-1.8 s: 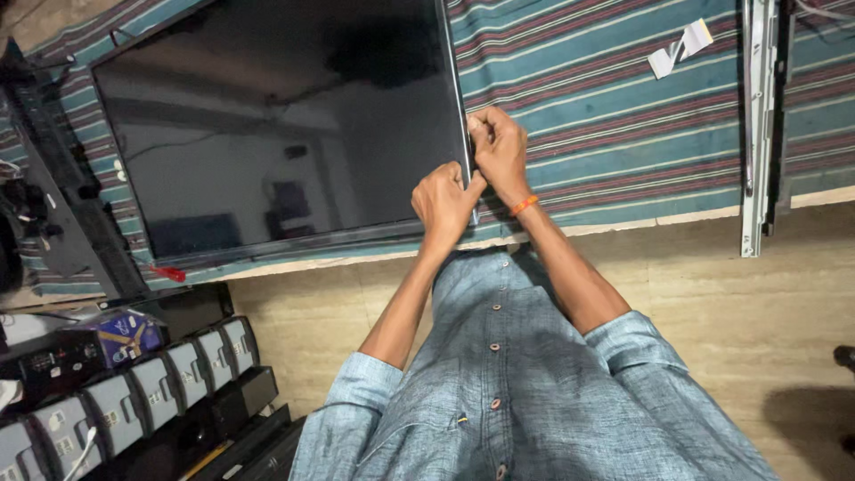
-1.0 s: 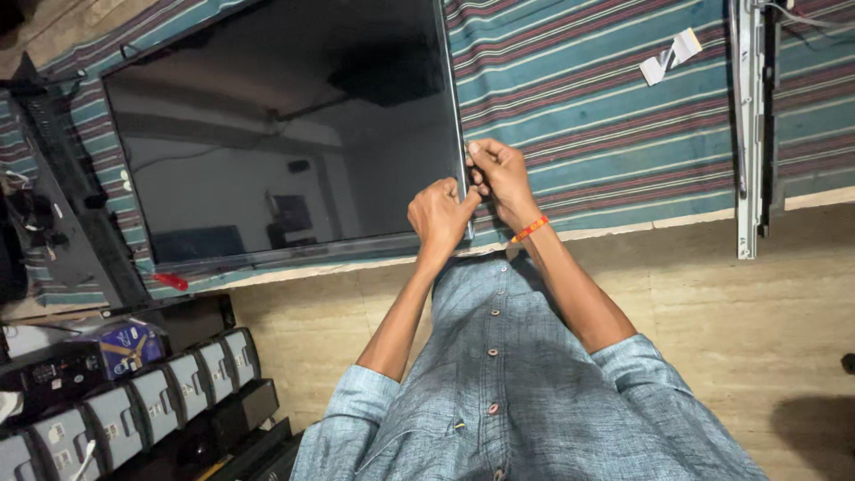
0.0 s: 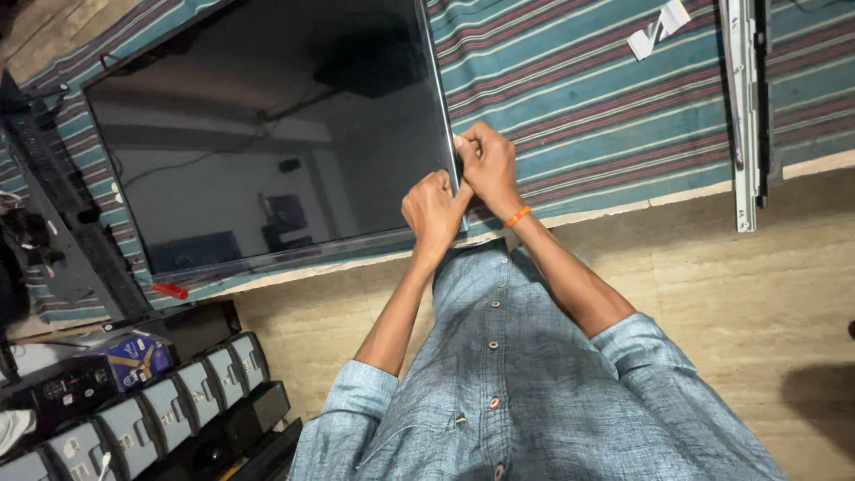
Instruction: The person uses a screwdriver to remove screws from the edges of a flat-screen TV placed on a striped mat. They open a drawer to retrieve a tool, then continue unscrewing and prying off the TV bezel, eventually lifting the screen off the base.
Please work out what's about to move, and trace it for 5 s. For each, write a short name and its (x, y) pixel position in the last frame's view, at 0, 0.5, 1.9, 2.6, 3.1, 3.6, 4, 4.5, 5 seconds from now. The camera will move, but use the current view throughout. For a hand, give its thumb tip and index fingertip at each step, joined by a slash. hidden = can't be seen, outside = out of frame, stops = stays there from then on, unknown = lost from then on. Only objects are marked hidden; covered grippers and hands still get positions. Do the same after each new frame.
red-handled double-ended metal pry tool: (471, 153) (475, 135) (530, 48) (530, 48) (530, 48) (530, 48) (530, 48) (530, 48) hidden
wooden tool drawer with grey front: hidden hidden hidden hidden hidden hidden hidden (536, 193) (561, 278)
black flat-screen TV: (278, 127) (266, 125) (238, 93) (281, 43) (289, 30) (261, 40) (505, 242) stops
left hand: (471, 178)/(446, 196) (469, 178)/(448, 195) (428, 108)/(445, 96) (395, 130)/(418, 115) (405, 125)/(426, 108) (431, 118)/(443, 98) (470, 170)/(470, 160) (504, 284)/(500, 278) (532, 345)/(516, 334)
right hand: (458, 139)/(463, 145) (481, 124)/(480, 121) (431, 130)/(455, 121) (408, 117)/(423, 117) (418, 124)/(439, 119) (514, 110)/(519, 112) (530, 185)/(539, 194) (506, 255)/(511, 234) (622, 314)/(624, 311)

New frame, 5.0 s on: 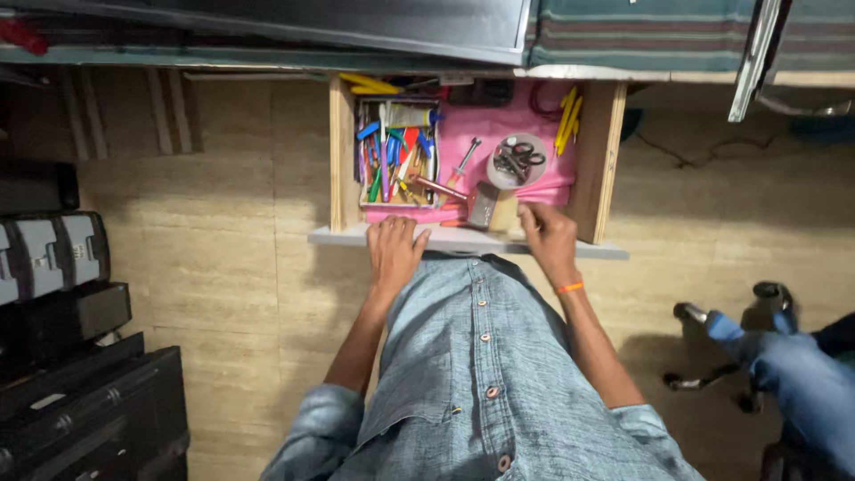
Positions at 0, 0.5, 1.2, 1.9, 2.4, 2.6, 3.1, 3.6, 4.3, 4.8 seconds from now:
wooden tool drawer with grey front: (472, 167) (474, 192) (455, 175) stops
left hand: (428, 234)/(414, 223) (429, 269)/(417, 266) (340, 233)/(327, 224) (319, 227)/(315, 225) (321, 225)/(318, 224) (322, 225)/(320, 224) (323, 223)/(322, 226) (324, 221)/(321, 222) (320, 221)/(319, 219) (323, 215)/(321, 216)
right hand: (519, 209)/(522, 208) (519, 216)/(522, 190) (478, 224)/(479, 214) (388, 211)/(363, 182) (405, 211)/(390, 192) (402, 213)/(390, 199) (362, 231)/(359, 200) (408, 196)/(413, 174) (401, 217)/(397, 212) (385, 221)/(377, 210)

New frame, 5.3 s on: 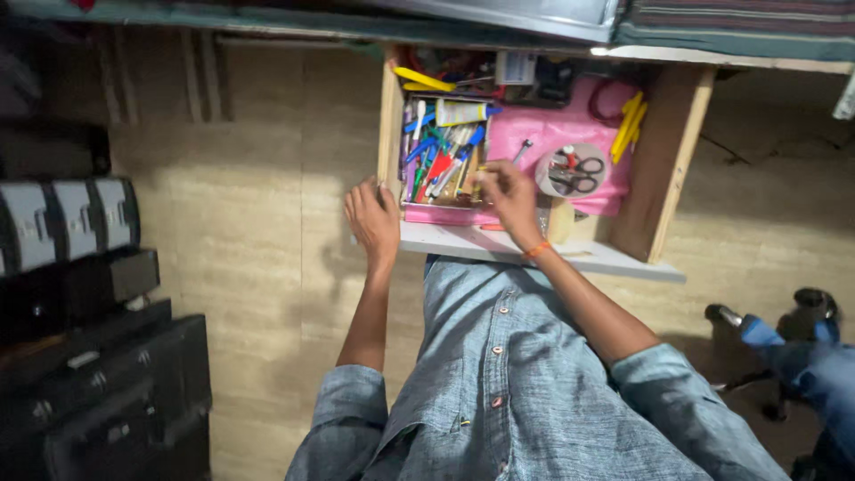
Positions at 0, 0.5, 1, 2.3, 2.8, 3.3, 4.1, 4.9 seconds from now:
wooden tool drawer with grey front: (532, 160) (545, 196) hidden hidden hidden hidden hidden hidden
small yellow and black screwdriver: (484, 175) (559, 239) (661, 215) (605, 127) (613, 114) (621, 100) hidden (627, 103)
black flat-screen TV: (494, 13) (494, 13) (494, 13) outside outside outside outside outside
left hand: (384, 187)/(374, 179) (430, 193)/(428, 186) (666, 154)/(629, 129) (647, 128)/(616, 130) (634, 132)/(611, 127) (633, 135)/(615, 128) (633, 131)/(610, 129) (638, 128)/(618, 126)
right hand: (478, 178)/(479, 173) (575, 217)/(573, 209) (674, 204)/(677, 186) (615, 89)/(594, 78) (640, 72)/(632, 71) (635, 58)/(613, 55) (648, 49)/(639, 53) (635, 63)/(614, 55)

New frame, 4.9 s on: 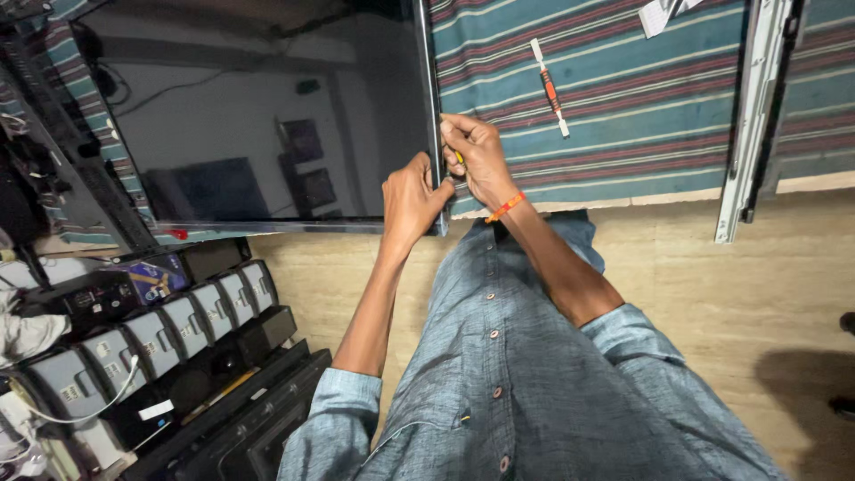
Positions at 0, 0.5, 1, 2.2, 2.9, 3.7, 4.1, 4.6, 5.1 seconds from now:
right hand: (445, 128)/(435, 123) (442, 126)/(440, 129) (448, 134)/(442, 133) (447, 124)/(447, 129) (444, 136)/(428, 135) (445, 138)/(442, 146) (449, 135)/(448, 133) (445, 133)/(446, 143) (443, 128)/(443, 142)

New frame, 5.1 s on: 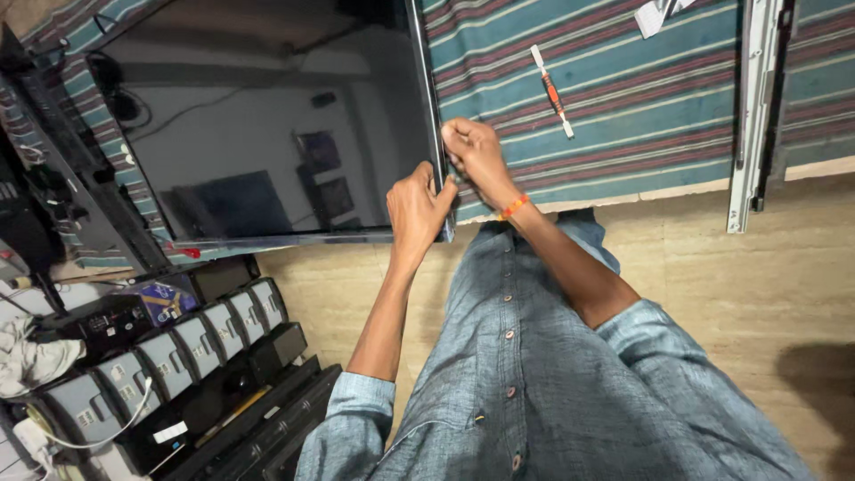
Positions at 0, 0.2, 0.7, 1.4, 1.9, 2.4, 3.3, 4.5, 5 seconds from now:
small yellow and black screwdriver: hidden hidden hidden (472, 134) (441, 103) (441, 110) hidden hidden (448, 85)
black flat-screen TV: (274, 114) (272, 113) (267, 110) (274, 105) (279, 93) (272, 97) stops
left hand: (453, 176)/(432, 188) (452, 175)/(431, 188) (453, 173)/(435, 188) (444, 107)/(415, 100) (430, 114)/(412, 108) (435, 113)/(417, 107) (433, 113)/(416, 106) (435, 113)/(421, 103) (433, 98)/(411, 99)
right hand: (444, 129)/(445, 143) (444, 127)/(444, 138) (456, 112)/(453, 122) (469, 94)/(460, 107) (438, 78)/(429, 75) (427, 77)/(417, 76) (426, 68)/(418, 64) (429, 45)/(424, 41) (443, 45)/(434, 48)

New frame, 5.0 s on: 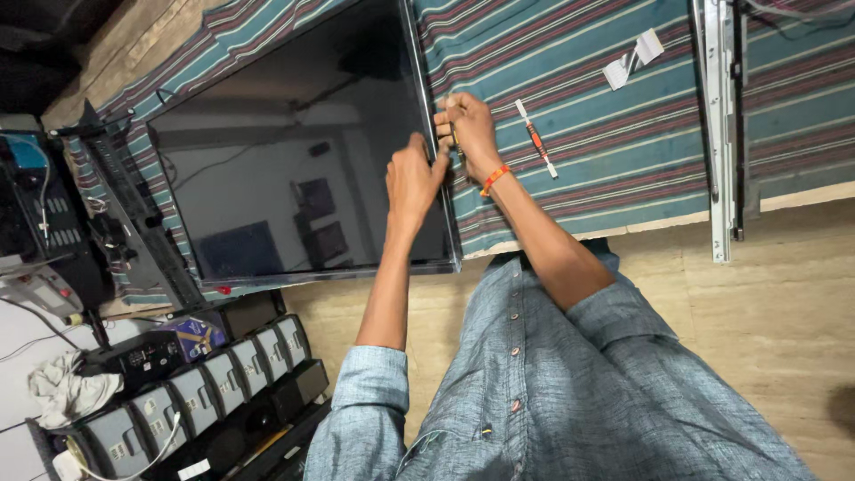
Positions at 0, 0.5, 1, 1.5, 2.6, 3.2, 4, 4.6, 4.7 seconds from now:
small yellow and black screwdriver: (456, 138) (447, 120) (439, 103) (430, 84) hidden hidden (439, 19) hidden hidden
black flat-screen TV: (303, 154) (297, 147) (290, 147) (287, 146) (289, 139) (281, 147) (283, 143) (285, 156) (289, 156)
left hand: (442, 150)/(422, 151) (431, 95)/(406, 86) (432, 96)/(408, 88) (429, 96)/(409, 87) (430, 99)/(410, 85) (433, 98)/(414, 96) (430, 103)/(410, 95) (426, 53)/(401, 43) (427, 53)/(403, 48)
right hand: (450, 106)/(442, 108) (454, 85)/(445, 87) (416, 52)/(408, 52) (417, 49)/(405, 50) (416, 42)/(406, 36) (426, 34)/(422, 20) (415, 9)/(413, 7) (422, 18)/(419, 9) (424, 19)/(420, 13)

